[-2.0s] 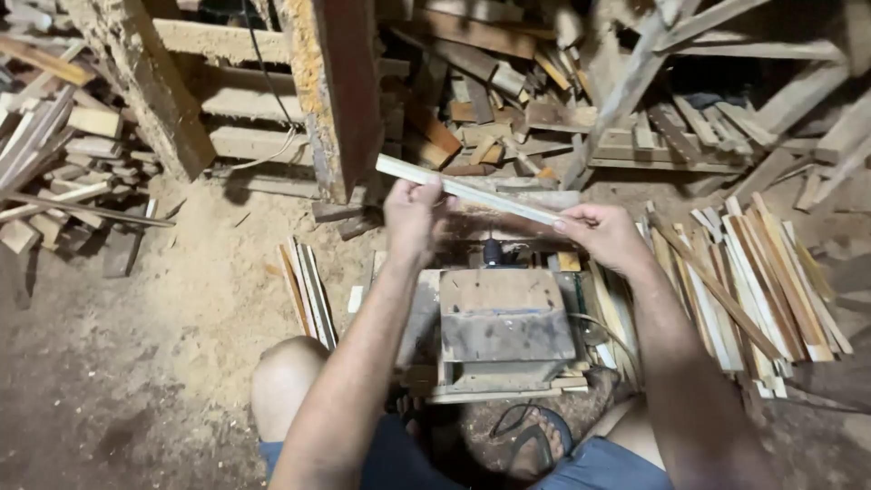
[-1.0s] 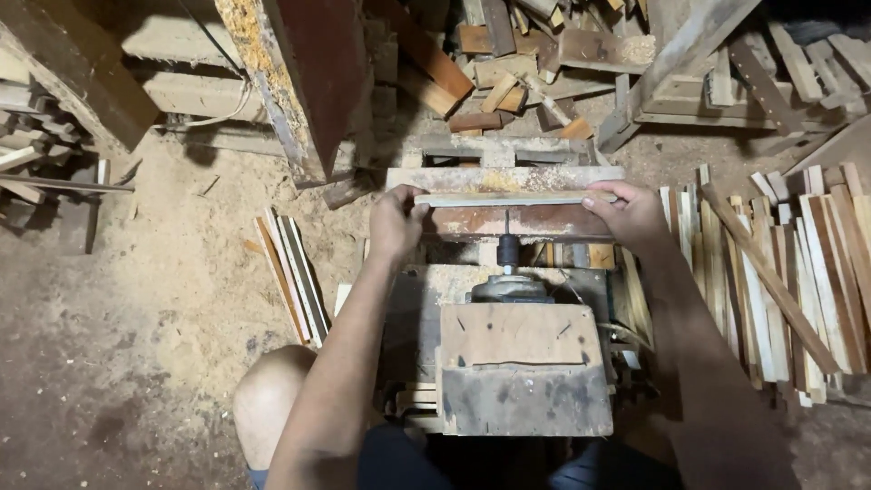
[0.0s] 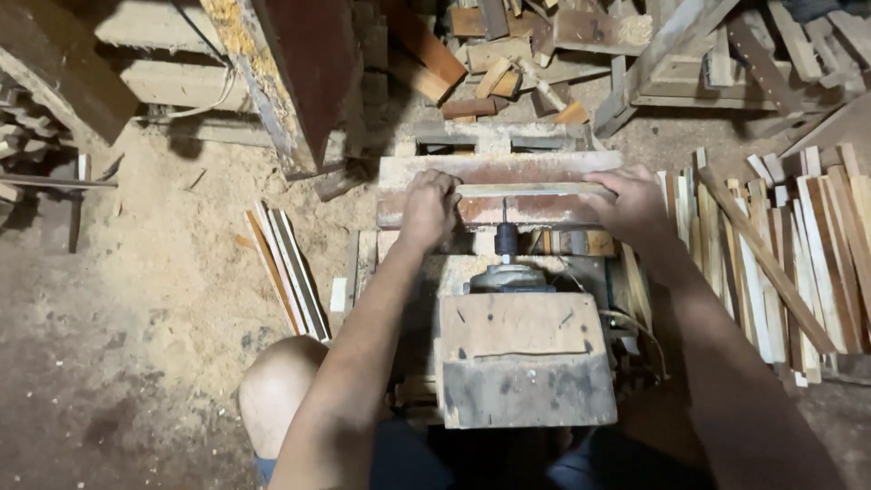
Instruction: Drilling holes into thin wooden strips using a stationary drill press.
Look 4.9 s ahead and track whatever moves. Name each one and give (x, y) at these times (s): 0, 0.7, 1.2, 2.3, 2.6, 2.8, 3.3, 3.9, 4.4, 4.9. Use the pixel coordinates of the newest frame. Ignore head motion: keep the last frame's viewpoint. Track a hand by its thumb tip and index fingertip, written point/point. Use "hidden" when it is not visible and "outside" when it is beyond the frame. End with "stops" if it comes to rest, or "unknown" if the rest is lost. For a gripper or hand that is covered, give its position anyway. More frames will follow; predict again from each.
pale thin wooden strip: (524, 189) (584, 187) (590, 188) (592, 196) (590, 195) (590, 194) (585, 185) (574, 191) stops
left hand: (458, 197)/(457, 191) (489, 199)/(490, 190) (495, 201)/(496, 192) (496, 204)/(498, 197) (492, 203)/(496, 195) (493, 206)/(495, 199) (488, 188)/(495, 175) (489, 197)/(487, 191) (489, 201)/(487, 196) (489, 207)/(486, 202)
right hand: (586, 200)/(586, 182) (546, 199)/(553, 183) (543, 200)/(553, 187) (550, 204)/(557, 196) (547, 204)/(556, 194) (543, 206)/(553, 193) (544, 195)/(553, 173) (546, 200)/(555, 186) (549, 204)/(556, 193) (547, 208)/(554, 197)

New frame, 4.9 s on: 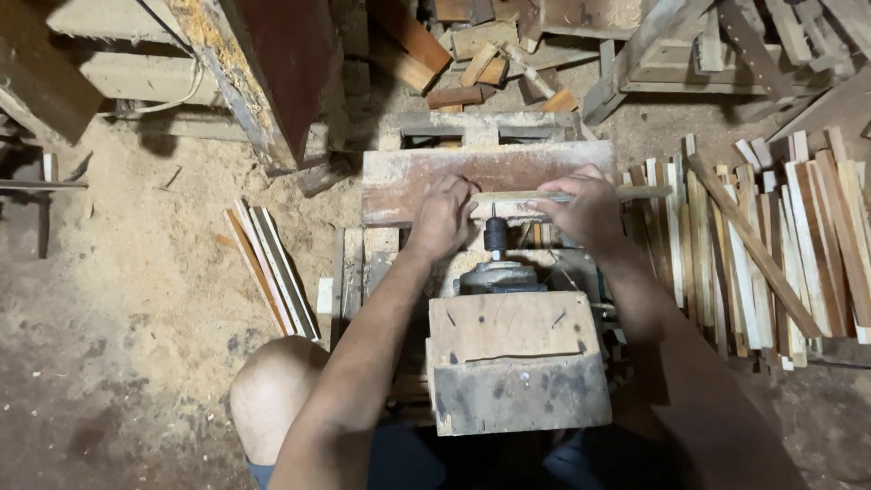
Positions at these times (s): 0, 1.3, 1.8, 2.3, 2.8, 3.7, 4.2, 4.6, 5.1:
pale thin wooden strip: (561, 195) (544, 192) (541, 191) (529, 190) (530, 191) (518, 183) (513, 186) stops
left hand: (477, 206)/(473, 200) (459, 198)/(457, 192) (463, 198)/(471, 189) (469, 196)/(469, 189) (470, 198)/(469, 192) (462, 192)/(463, 184) (470, 193)/(468, 187) stops
right hand: (536, 206)/(543, 195) (541, 201)/(551, 191) (542, 200)/(552, 189) (530, 197)/(539, 186) (527, 197)/(537, 188) (539, 193)/(551, 175) (536, 195)/(549, 179) (536, 196)/(547, 184) (536, 199)/(546, 187)

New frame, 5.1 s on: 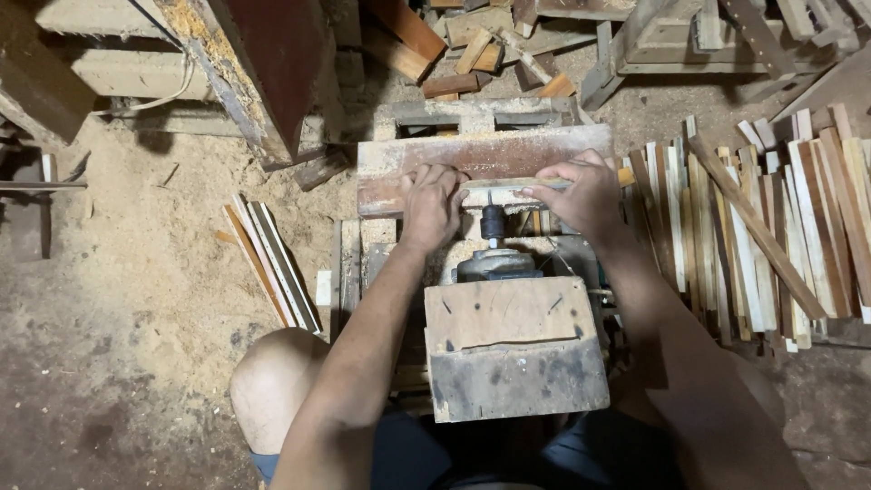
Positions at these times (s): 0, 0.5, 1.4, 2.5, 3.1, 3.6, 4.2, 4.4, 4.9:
pale thin wooden strip: (508, 184) (505, 173) (498, 183) (481, 176) (481, 181) (475, 173) (464, 177) stops
right hand: (533, 192)/(543, 179) (538, 184)/(547, 168) (536, 189)/(545, 176) (537, 184)/(544, 170) (538, 188)/(546, 176) (532, 183)/(542, 159) (529, 183)/(534, 170) stops

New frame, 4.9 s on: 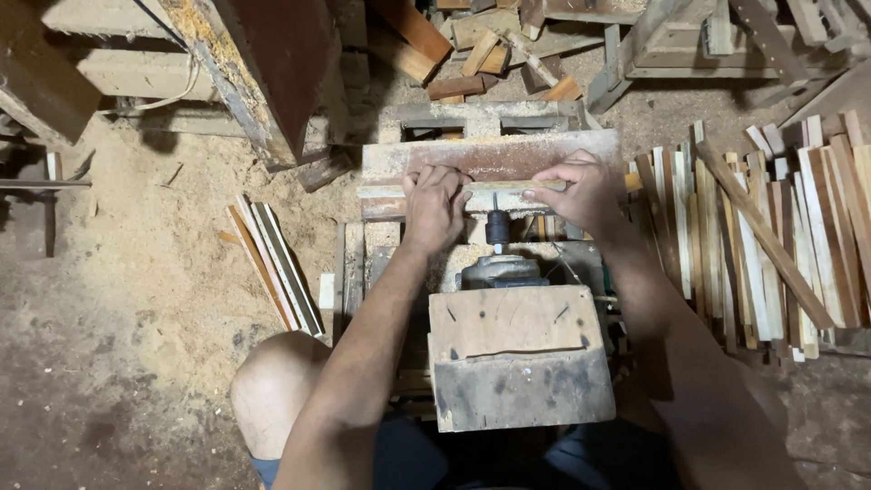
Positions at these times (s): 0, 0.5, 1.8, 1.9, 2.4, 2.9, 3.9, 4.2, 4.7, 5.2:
pale thin wooden strip: (468, 188) (454, 181) (448, 185) (445, 181) (434, 181) (435, 186) (422, 184) (422, 184) (421, 188) (393, 181)
left hand: (468, 194)/(466, 187) (457, 186)/(457, 181) (470, 190)/(467, 184) (466, 184)/(463, 179) (471, 186)/(469, 180) (470, 191)/(468, 185) (471, 187)/(468, 180) (469, 188)/(468, 181) (468, 192)/(467, 187) (392, 194)/(392, 181)
right hand: (534, 192)/(539, 180) (530, 189)/(533, 176) (526, 190)/(527, 176) (526, 186)/(531, 164) (519, 187)/(522, 173) (522, 191)/(523, 178) (516, 187)/(512, 173) (517, 189)/(513, 173) (518, 191)/(515, 178) (519, 164)/(514, 145)

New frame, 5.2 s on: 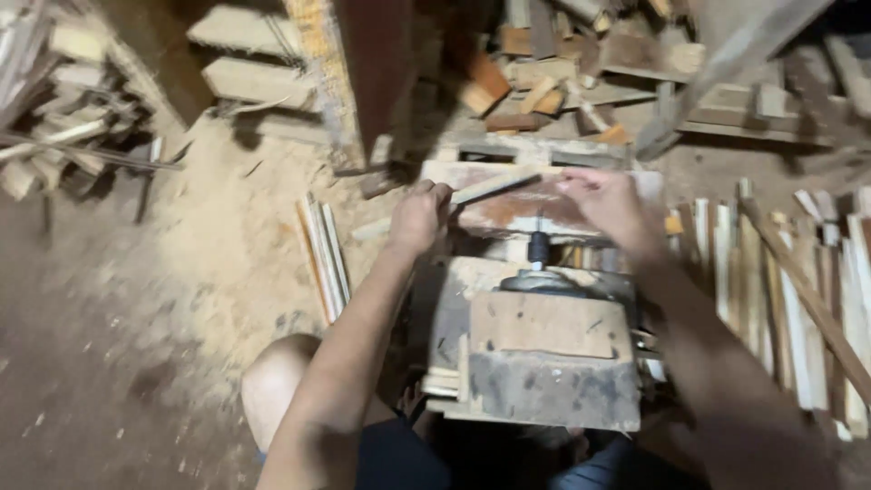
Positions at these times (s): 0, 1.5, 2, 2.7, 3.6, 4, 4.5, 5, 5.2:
pale thin wooden strip: (449, 201) (313, 256) (295, 254) (285, 278) stops
left hand: (446, 212)/(448, 201) (331, 283)/(328, 274) (307, 268)/(311, 264) (464, 170)/(455, 142) (737, 389)/(732, 345) (707, 389)/(693, 352) (725, 396)/(702, 355) stops
right hand: (565, 195)/(562, 178) (341, 294)/(337, 300) (317, 282)/(317, 273) (456, 197)/(470, 137) (752, 362)/(761, 342) (697, 366)/(692, 354) (670, 339)/(670, 340) (682, 340)/(680, 341) (679, 338)/(675, 338)

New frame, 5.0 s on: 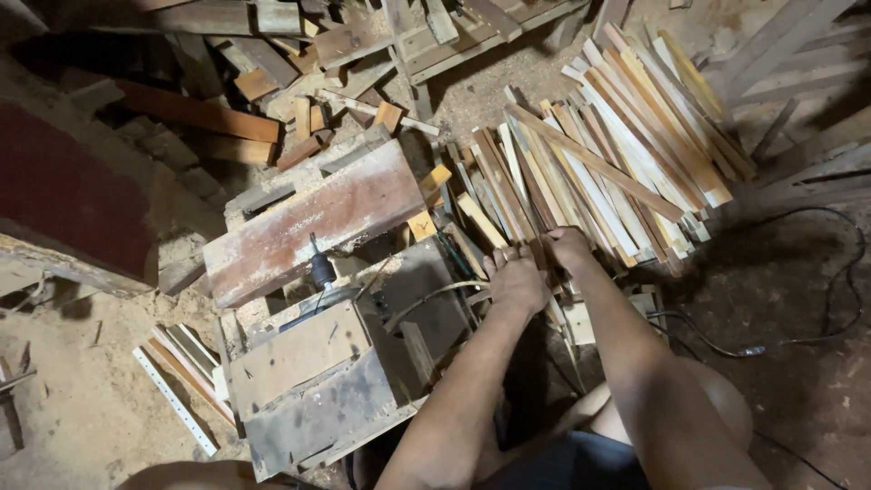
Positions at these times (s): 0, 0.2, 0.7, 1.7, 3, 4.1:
pale yellowish wooden strip: hidden hidden (524, 187) (325, 242) (337, 207) (344, 202)
left hand: (545, 275)/(522, 251) (547, 274)/(524, 250) (549, 269)/(525, 248) (252, 271)/(247, 246) (299, 245)/(296, 237) (422, 226)/(424, 232)
right hand: (539, 238)/(544, 238) (535, 238)/(537, 238) (547, 216)/(550, 222) (403, 212)/(404, 223) (374, 201)/(363, 183) (447, 195)/(455, 193)

